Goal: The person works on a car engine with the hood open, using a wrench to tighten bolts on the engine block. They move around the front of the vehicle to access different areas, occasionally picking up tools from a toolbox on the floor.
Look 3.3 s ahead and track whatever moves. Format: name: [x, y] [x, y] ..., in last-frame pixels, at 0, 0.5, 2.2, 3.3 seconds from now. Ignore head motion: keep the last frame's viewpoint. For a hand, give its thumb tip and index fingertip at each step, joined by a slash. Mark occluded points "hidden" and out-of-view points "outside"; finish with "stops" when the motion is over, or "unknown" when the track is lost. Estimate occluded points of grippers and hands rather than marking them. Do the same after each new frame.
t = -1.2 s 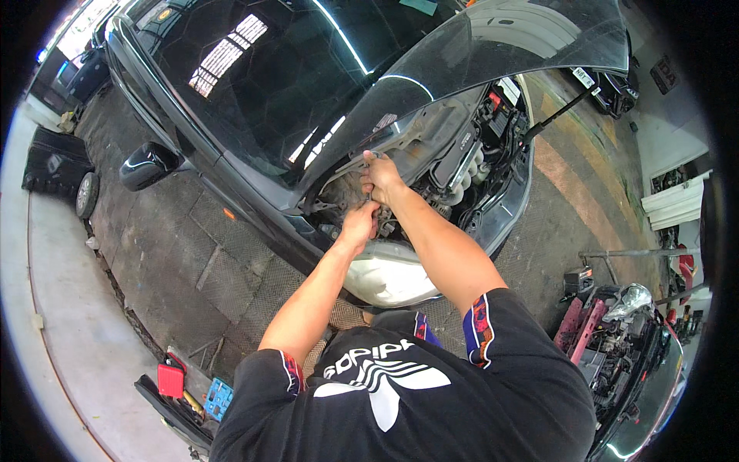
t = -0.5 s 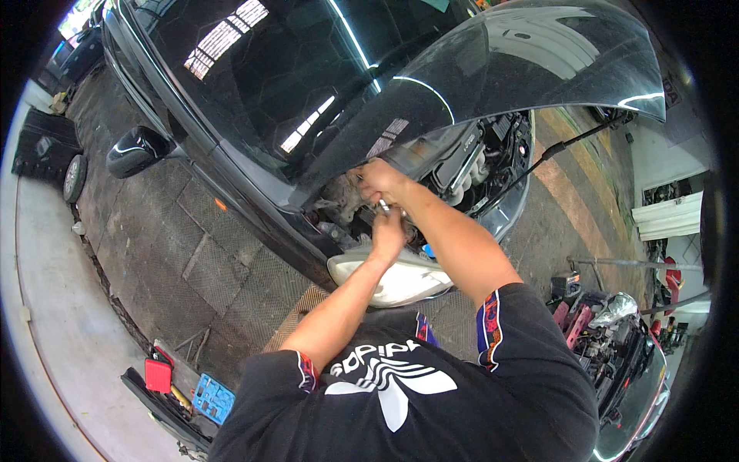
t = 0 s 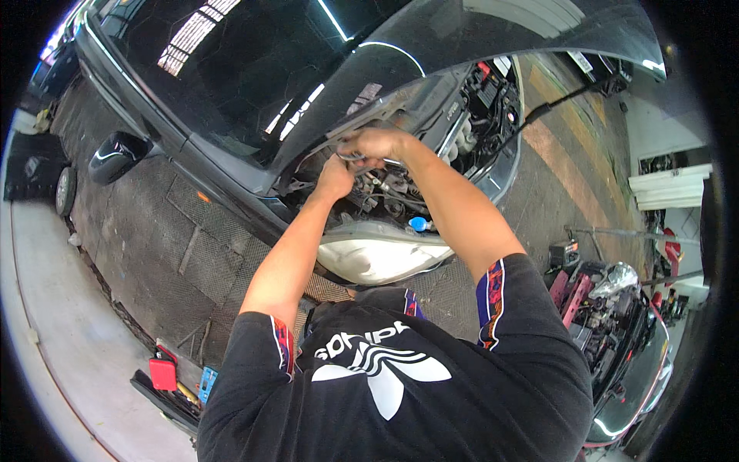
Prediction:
metal ratchet wrench: [350, 159] [336, 150] [326, 154] [329, 149]
small metal socket: hidden [360, 191] [465, 216] [413, 246]
left hand: [352, 160]/[347, 151] [348, 155]/[342, 151] [338, 156]/[331, 147] [335, 149]/[331, 138]
right hand: [341, 148]/[339, 154] [364, 200]/[357, 192] [461, 213]/[464, 214] [405, 233]/[408, 233]

